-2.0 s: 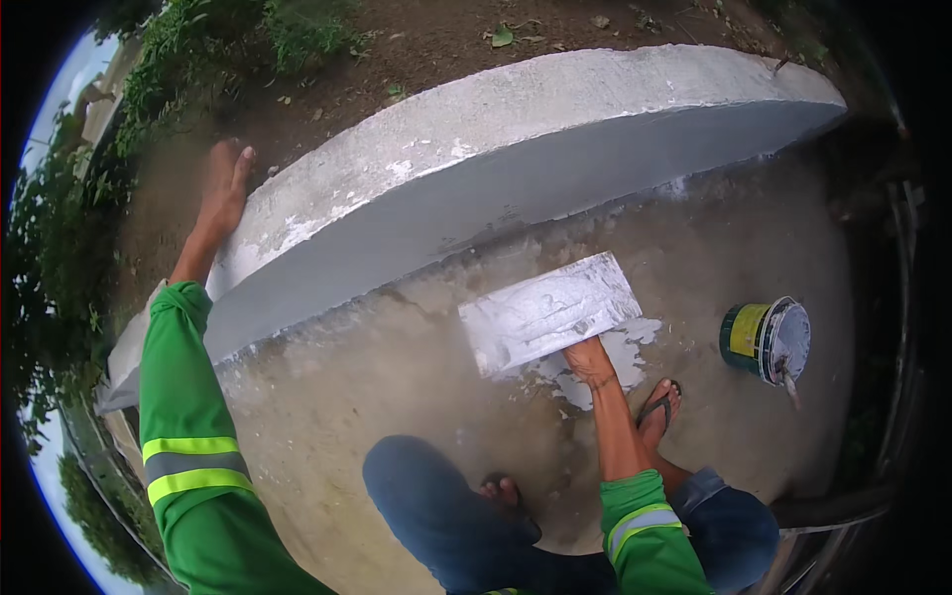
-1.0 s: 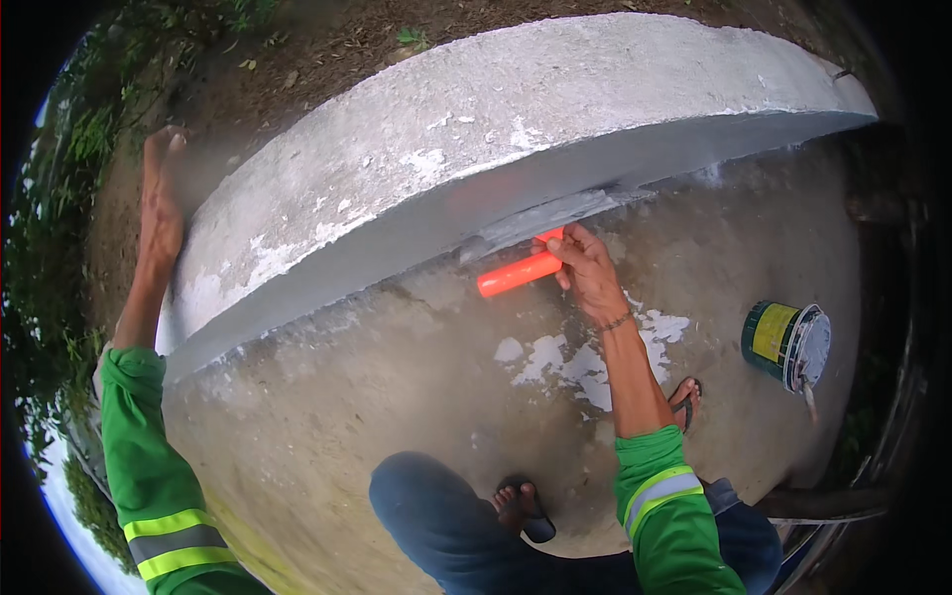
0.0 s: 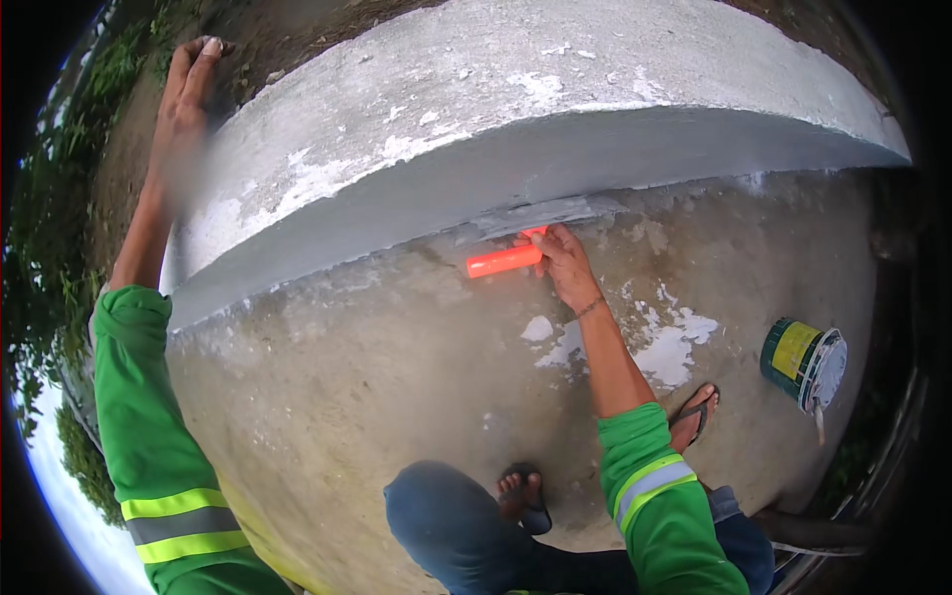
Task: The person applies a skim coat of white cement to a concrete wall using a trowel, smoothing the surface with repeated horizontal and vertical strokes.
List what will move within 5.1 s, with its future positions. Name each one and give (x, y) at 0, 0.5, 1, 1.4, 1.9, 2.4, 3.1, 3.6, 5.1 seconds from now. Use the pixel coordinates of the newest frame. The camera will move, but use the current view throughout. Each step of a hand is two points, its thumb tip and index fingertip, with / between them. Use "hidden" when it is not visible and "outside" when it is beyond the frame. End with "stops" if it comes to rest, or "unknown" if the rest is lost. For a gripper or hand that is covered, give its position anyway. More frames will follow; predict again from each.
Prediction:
metal trowel with orange handle: (535, 231) (545, 210) (568, 264) (554, 224) (649, 261) (621, 224) (631, 204) (625, 237) (612, 219)
left hand: (214, 56)/(224, 49) (213, 44)/(232, 36) (214, 51)/(233, 40) (215, 54)/(230, 38) (215, 50)/(222, 39) (206, 57)/(214, 59) (196, 56)/(212, 48) (190, 70)/(197, 54) unknown
right hand: (535, 234)/(532, 232) (557, 210)/(545, 204) (561, 285)/(560, 273) (556, 227)/(549, 224) (658, 284)/(663, 249) (624, 228)/(615, 222) (638, 205)/(628, 200) (632, 243)/(623, 242) (616, 222)/(605, 222)

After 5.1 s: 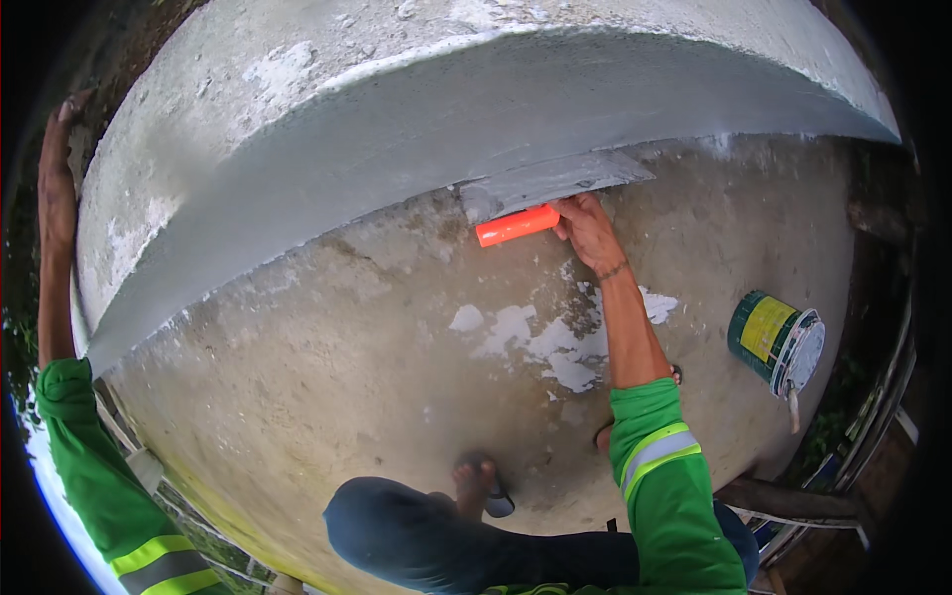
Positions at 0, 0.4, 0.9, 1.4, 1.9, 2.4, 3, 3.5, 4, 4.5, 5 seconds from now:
metal trowel with orange handle: (547, 190) (567, 186) (612, 241) (484, 206) (466, 199) (460, 258) (417, 214) (422, 282) (377, 243) (309, 251) (382, 251)
right hand: (552, 194)/(540, 194) (570, 184)/(560, 182) (624, 271)/(621, 245) (482, 210)/(473, 210) (482, 189)/(467, 201) (463, 282)/(459, 276) (416, 214)/(409, 214) (437, 307)/(426, 298) (367, 249)/(368, 249) (302, 263)/(303, 260) (378, 272)/(381, 272)

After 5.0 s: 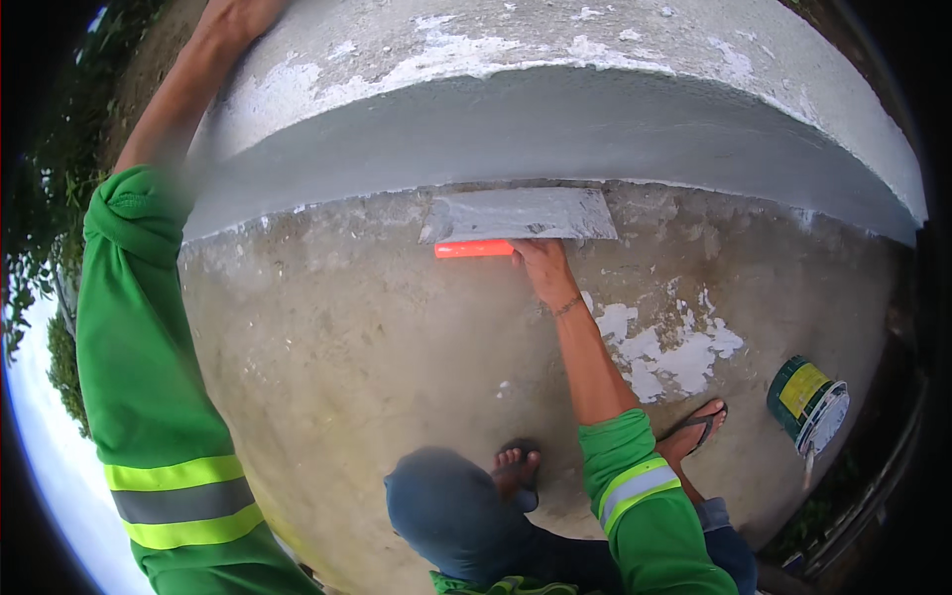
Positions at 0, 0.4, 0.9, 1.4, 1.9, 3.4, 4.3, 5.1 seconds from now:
metal trowel with orange handle: (516, 219) (504, 203) (499, 184) (593, 285) (581, 209) (543, 226) (512, 186) (629, 233)
right hand: (507, 237)/(508, 238) (499, 203)/(490, 201) (487, 192)/(479, 189) (604, 314)/(600, 286) (578, 223)/(578, 220) (533, 246)/(532, 246) (503, 195)/(490, 186) (625, 251)/(625, 246)

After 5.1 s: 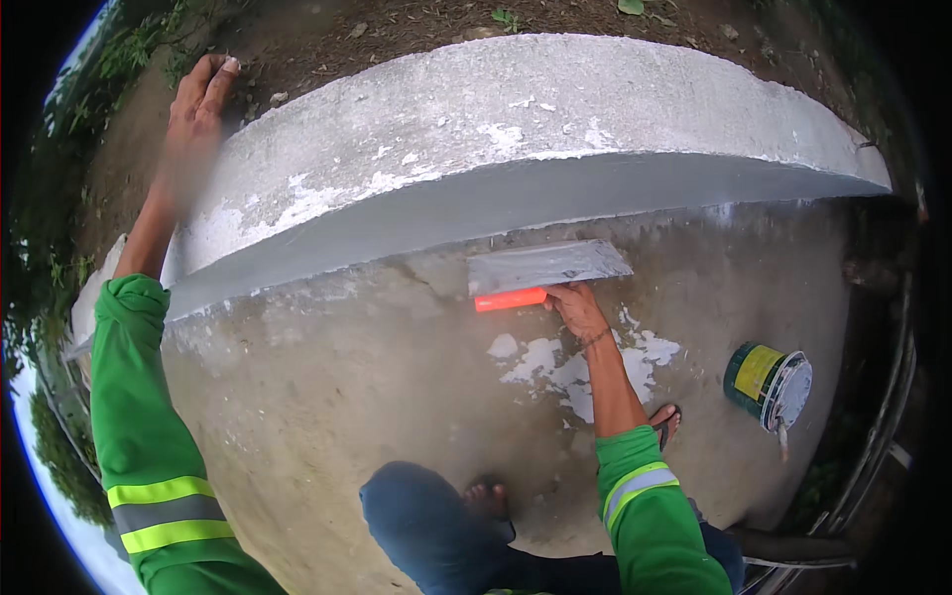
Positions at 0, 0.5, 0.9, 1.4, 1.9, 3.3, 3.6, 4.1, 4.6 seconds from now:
metal trowel with orange handle: (543, 272) (541, 244) (579, 225) (657, 292) (607, 241) (589, 259) (571, 244) (600, 238) (715, 294)
left hand: (225, 81)/(232, 64) (224, 73)/(222, 73) (232, 67)/(223, 72) (240, 69)/(235, 74) (204, 91)/(207, 74) (214, 100)/(214, 76) (205, 96)/(215, 75) (228, 73)/(226, 76) (235, 78)/(230, 79)
right hand: (543, 289)/(542, 284) (540, 246)/(531, 244) (580, 228)/(561, 225) (667, 302)/(655, 288) (611, 243)/(600, 244) (586, 272)/(580, 266) (569, 252)/(564, 246) (602, 239)/(588, 237) (725, 325)/(724, 291)

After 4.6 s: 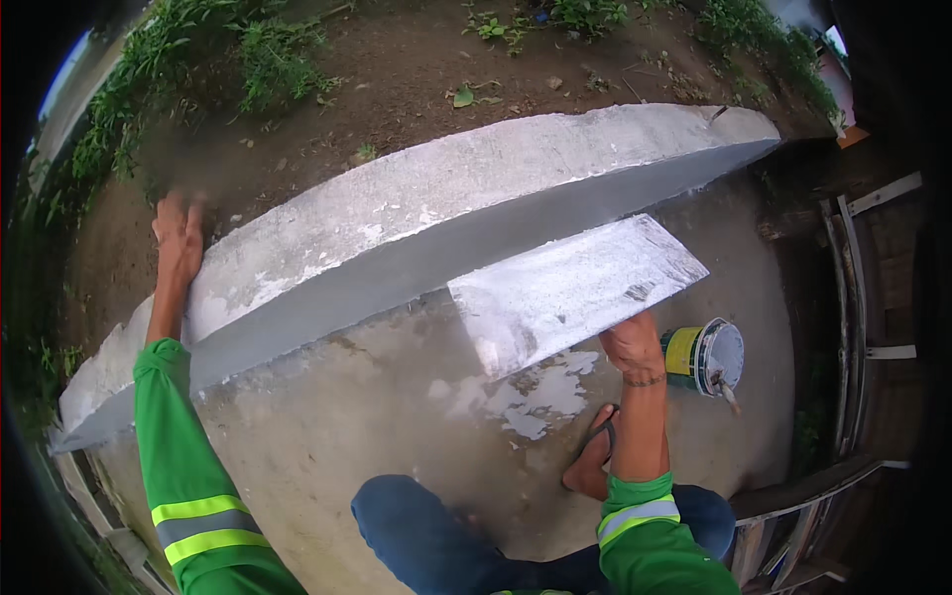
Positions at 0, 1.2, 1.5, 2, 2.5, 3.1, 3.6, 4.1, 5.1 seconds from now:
metal trowel with orange handle: (573, 295) (578, 295) (552, 270) (549, 249) (565, 276) (550, 259) (573, 236) (652, 214) (527, 264)
left hand: (198, 201)/(192, 201) (175, 207)/(168, 200) (166, 219)/(162, 208) (171, 212)/(170, 208) (166, 213)/(167, 204) (163, 215)/(165, 208) (172, 209)/(171, 205) stops
right hand: (588, 315)/(581, 290) (584, 299)/(579, 288) (554, 274)/(549, 266) (552, 249)/(548, 252) (572, 277)/(567, 269) (556, 261)/(549, 257) (583, 234)/(571, 231) (675, 227)/(659, 203) (530, 265)/(523, 265)

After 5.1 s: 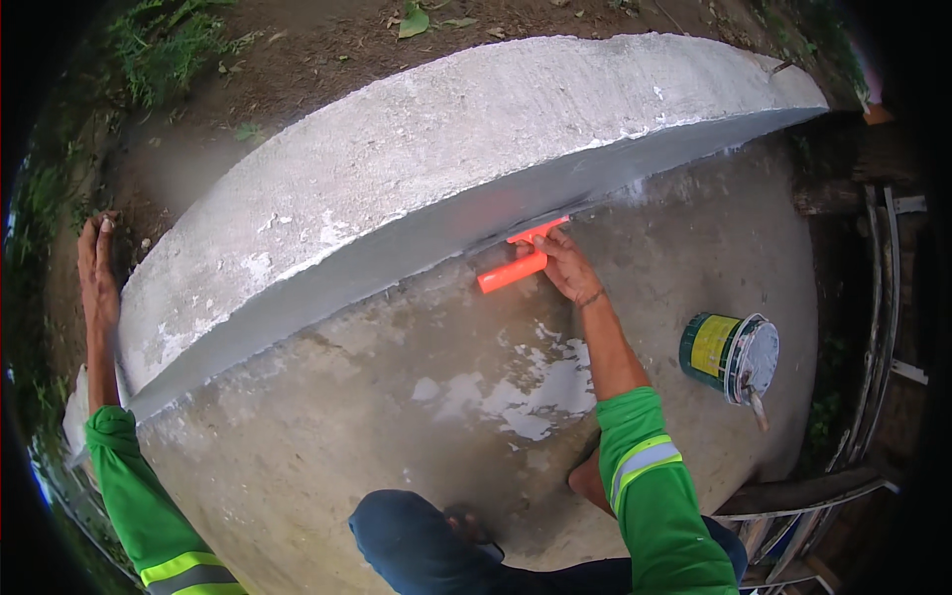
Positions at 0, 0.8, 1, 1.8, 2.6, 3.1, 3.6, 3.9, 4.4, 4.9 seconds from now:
metal trowel with orange handle: (534, 235) (538, 266) (517, 255) (655, 195) (571, 225) (603, 203) (786, 184) (642, 294) (520, 256) (521, 239)
left hand: (103, 226)/(108, 216) (101, 223)/(106, 214) (101, 224)/(107, 215) (109, 218)/(109, 213) (99, 234)/(102, 223) (102, 227)/(108, 222) (121, 216)/(121, 218) (130, 211)/(128, 210) (111, 223)/(110, 215) (114, 226)/(110, 212)
right hand: (538, 237)/(530, 235) (540, 272)/(535, 265) (520, 257)/(514, 251) (696, 209)/(662, 178) (577, 229)/(571, 228) (612, 199)/(596, 196) (820, 205)/(786, 179) (645, 303)/(632, 286) (524, 258)/(520, 255) (524, 239)/(516, 234)

